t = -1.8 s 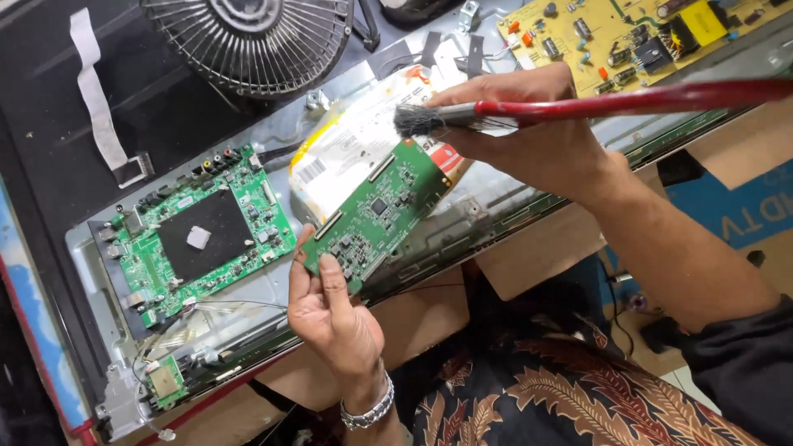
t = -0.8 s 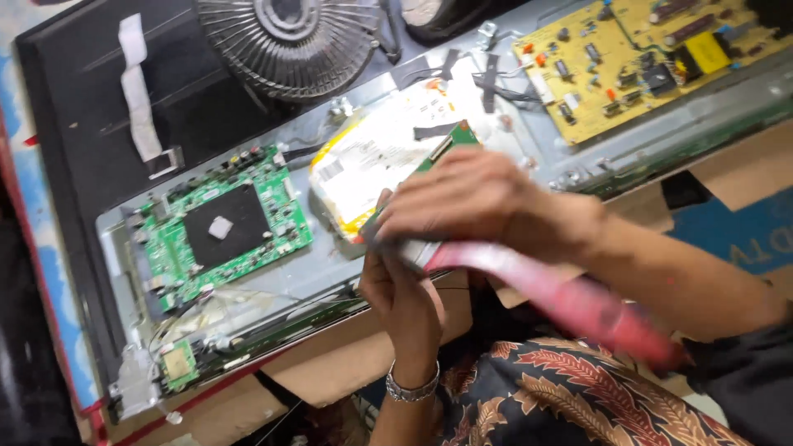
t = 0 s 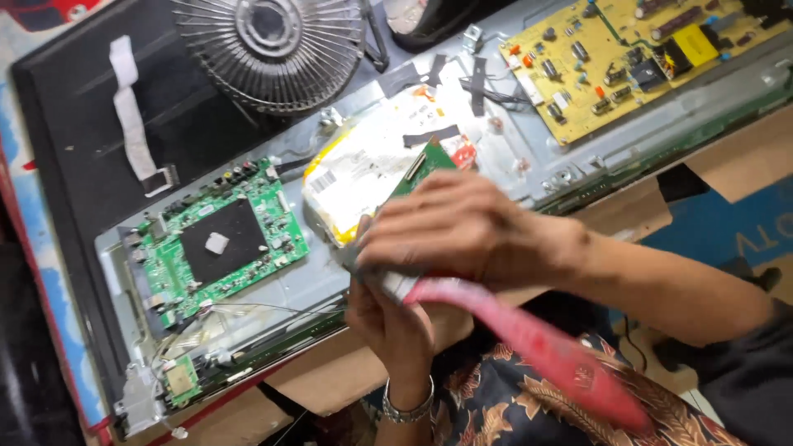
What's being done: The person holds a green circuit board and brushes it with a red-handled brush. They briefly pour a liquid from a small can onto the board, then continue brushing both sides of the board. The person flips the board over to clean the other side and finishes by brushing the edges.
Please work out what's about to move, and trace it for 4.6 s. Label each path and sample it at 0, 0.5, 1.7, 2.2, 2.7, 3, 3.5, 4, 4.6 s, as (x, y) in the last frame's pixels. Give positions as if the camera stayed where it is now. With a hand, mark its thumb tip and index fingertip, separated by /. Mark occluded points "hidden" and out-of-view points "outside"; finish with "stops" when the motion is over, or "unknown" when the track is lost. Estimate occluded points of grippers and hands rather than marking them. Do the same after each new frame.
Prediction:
small green circuit board: (419, 180) (389, 230) (404, 221) (389, 239) (388, 247) (387, 250) (411, 216) (390, 239) (392, 249)
red-handled brush: (496, 312) (539, 180) (543, 174) (532, 207) (529, 254) (532, 241) (510, 313) (571, 155) (524, 267)
left hand: (366, 273)/(372, 249) (335, 263)/(337, 233) (377, 249)/(362, 225) (365, 272)/(348, 246) (372, 278)/(352, 247) (371, 283)/(352, 249) (389, 272)/(363, 243) (349, 266)/(324, 239) (398, 269)/(376, 243)
right hand: (388, 265)/(366, 248) (441, 166)/(424, 146) (454, 179)/(428, 157) (439, 202)/(420, 180) (431, 230)/(404, 205) (422, 237)/(394, 208) (409, 264)/(389, 247) (458, 157)/(443, 135) (424, 259)/(400, 238)

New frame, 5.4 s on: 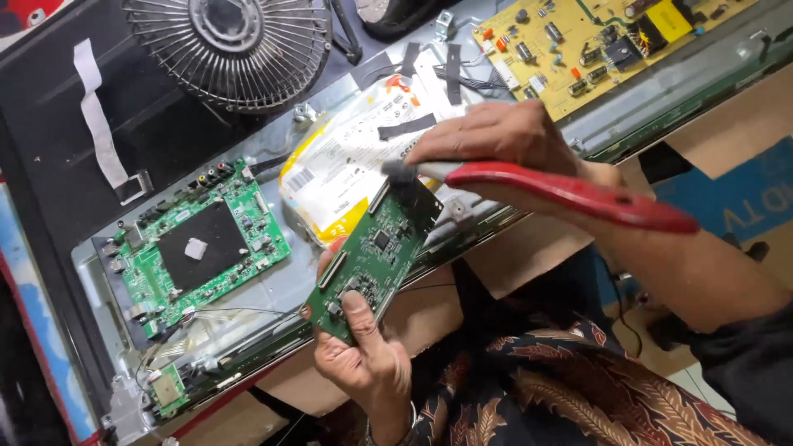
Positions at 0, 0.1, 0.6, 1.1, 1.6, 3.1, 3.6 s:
small green circuit board: (374, 255) (367, 236) (380, 248) (390, 249) (378, 262) (382, 218) (360, 219)
red-handled brush: (539, 186) (502, 309) (518, 255) (523, 240) (493, 226) (565, 253) (450, 333)
left hand: (353, 293)/(329, 257) (353, 290)/(329, 259) (373, 281)/(345, 244) (382, 280)/(362, 244) (381, 289)/(356, 248) (384, 265)/(360, 223) (341, 285)/(340, 229)
right hand: (411, 216)/(391, 188) (394, 271)/(366, 245) (401, 273)/(373, 242) (399, 257)/(378, 233) (450, 259)/(401, 225) (530, 220)/(499, 205) (373, 292)/(343, 284)

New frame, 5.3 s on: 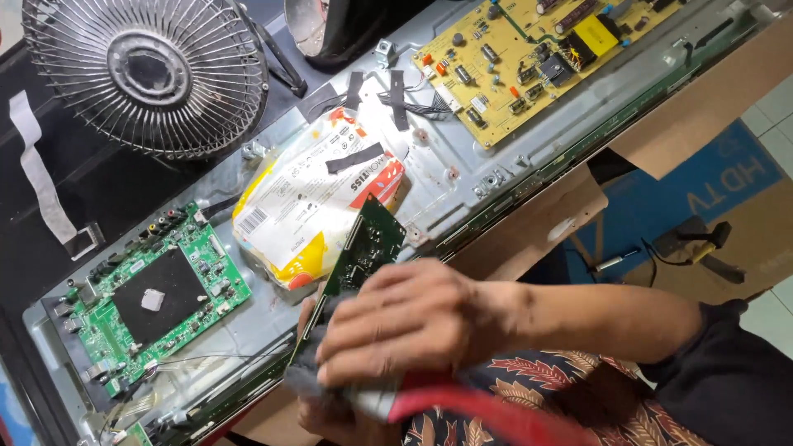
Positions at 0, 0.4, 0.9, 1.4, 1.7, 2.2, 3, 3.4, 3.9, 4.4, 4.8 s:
small green circuit board: (356, 263) (340, 285) (328, 295) (332, 272) (321, 280) (331, 235) (334, 231) (333, 239) (329, 272) (347, 322) (357, 328)
red-handled brush: (465, 403) (466, 262) (446, 300) (432, 358) (446, 332) (504, 171) (490, 172) (503, 163) (508, 278) (515, 279) (513, 379)
left hand: (330, 349)/(334, 321) (332, 330)/(308, 303) (319, 334)/(304, 307) (316, 329)/(297, 303) (308, 330)/(287, 300) (289, 269)/(271, 238) (297, 264)/(288, 235) (284, 262)/(260, 241) (315, 223)/(318, 210) (363, 261)/(365, 223) (375, 271)/(379, 246)
right hand: (364, 351)/(326, 347) (369, 276)/(339, 248) (371, 311)/(325, 274) (346, 325)/(310, 289) (354, 287)/(318, 269) (405, 166)/(388, 152) (411, 174)/(405, 145) (418, 173)/(415, 139) (455, 300)/(414, 310) (437, 291)/(410, 288) (442, 363)/(405, 363)

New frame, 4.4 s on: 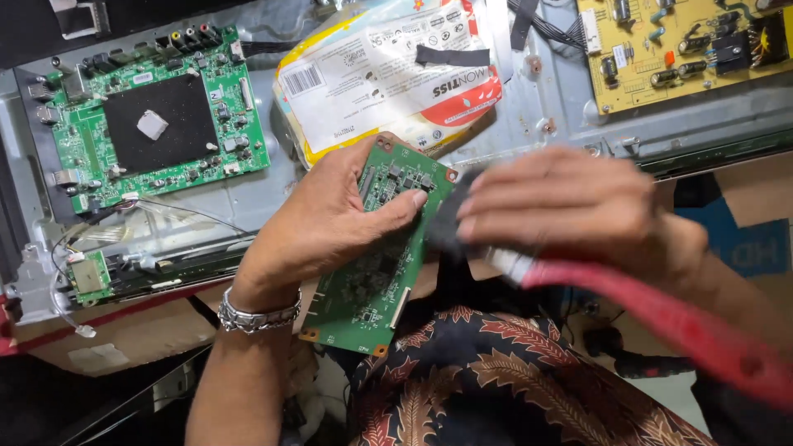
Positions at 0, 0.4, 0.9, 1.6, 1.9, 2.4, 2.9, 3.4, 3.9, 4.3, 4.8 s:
small green circuit board: (378, 248) (383, 258) (378, 255) (358, 241) (359, 233) (364, 228) (370, 218) (376, 232) (369, 225) (350, 252) (339, 261)
red-handled brush: (607, 282) (555, 385) (520, 431) (543, 293) (529, 299) (538, 346) (505, 390) (499, 423) (502, 392) (529, 390) (515, 399)
left hand: (428, 188)/(440, 145) (433, 205)/(442, 178) (423, 201)/(429, 175) (342, 145)/(419, 127) (349, 133)/(424, 123) (353, 117)/(432, 108) (352, 115)/(427, 104) (354, 123)/(428, 110) (353, 126)/(426, 108) (314, 144)/(390, 122) (299, 155)/(378, 134)
right hand: (502, 258)/(467, 241) (477, 336)/(429, 318) (442, 367)/(405, 354) (437, 271)/(407, 246) (413, 313)/(391, 287) (445, 341)/(398, 320) (414, 347)/(374, 325) (396, 341)/(369, 328) (406, 328)/(365, 282) (420, 355)/(389, 339) (415, 346)/(390, 333)

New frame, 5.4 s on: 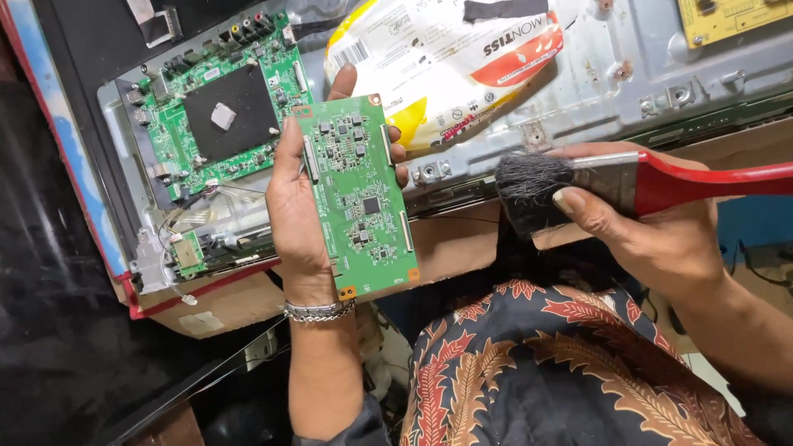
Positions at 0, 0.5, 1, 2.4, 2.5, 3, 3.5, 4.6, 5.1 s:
small green circuit board: (356, 198) (359, 201) (361, 212) (368, 199) (366, 199) (377, 268) (373, 326) (356, 323) (433, 309)
red-handled brush: (688, 183) (645, 197) (557, 246) (509, 283) (522, 214) (571, 354) (536, 287) (522, 360) (570, 277)
left hand: (294, 119)/(352, 74) (291, 128)/(351, 80) (283, 159)/(333, 96) (358, 108)/(429, 118) (356, 109)/(424, 120) (356, 177)/(430, 176) (307, 322)/(335, 247) (299, 359)/(308, 253) (353, 292)/(387, 201)
right hand: (560, 196)/(565, 164) (535, 216)/(518, 191) (467, 276)/(441, 245) (433, 309)/(393, 285) (451, 245)/(408, 228) (469, 361)/(431, 339) (414, 276)/(415, 240) (416, 349)/(407, 329) (421, 282)/(418, 258)

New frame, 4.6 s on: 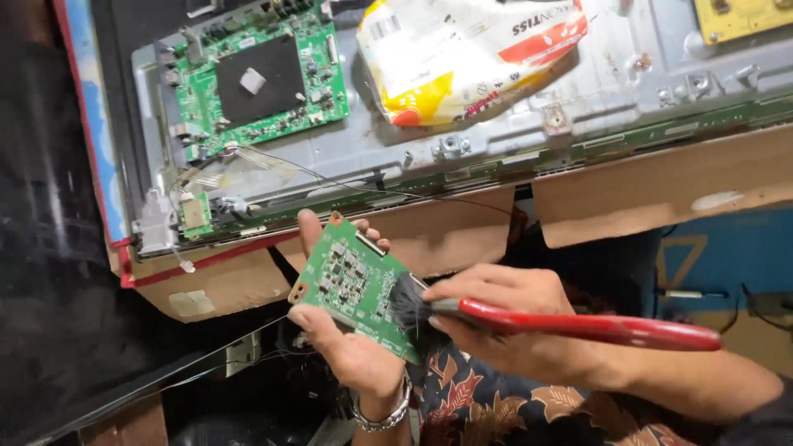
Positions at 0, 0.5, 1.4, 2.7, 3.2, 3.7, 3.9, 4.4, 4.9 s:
small green circuit board: (365, 291) (450, 276) (408, 235) (378, 226) (408, 225) (330, 185) (370, 193) (398, 190) (375, 193)
red-handled brush: (545, 322) (604, 222) (592, 294) (589, 237) (614, 185) (585, 254) (618, 216) (629, 191) (557, 283)
left hand: (305, 314)/(323, 220) (371, 245)/(411, 167) (347, 239)/(388, 151) (304, 237)/(348, 149) (311, 216)/(360, 131) (230, 184)/(290, 80) (253, 187)/(326, 85) (283, 165)/(350, 74) (298, 190)/(363, 115)
right hand: (432, 309)/(424, 287) (447, 228)/(445, 204) (464, 286)/(456, 265) (459, 239)/(453, 212) (439, 179)/(444, 149) (454, 243)/(443, 215) (467, 198)/(464, 174) (468, 188)/(467, 161) (440, 272)/(431, 248)

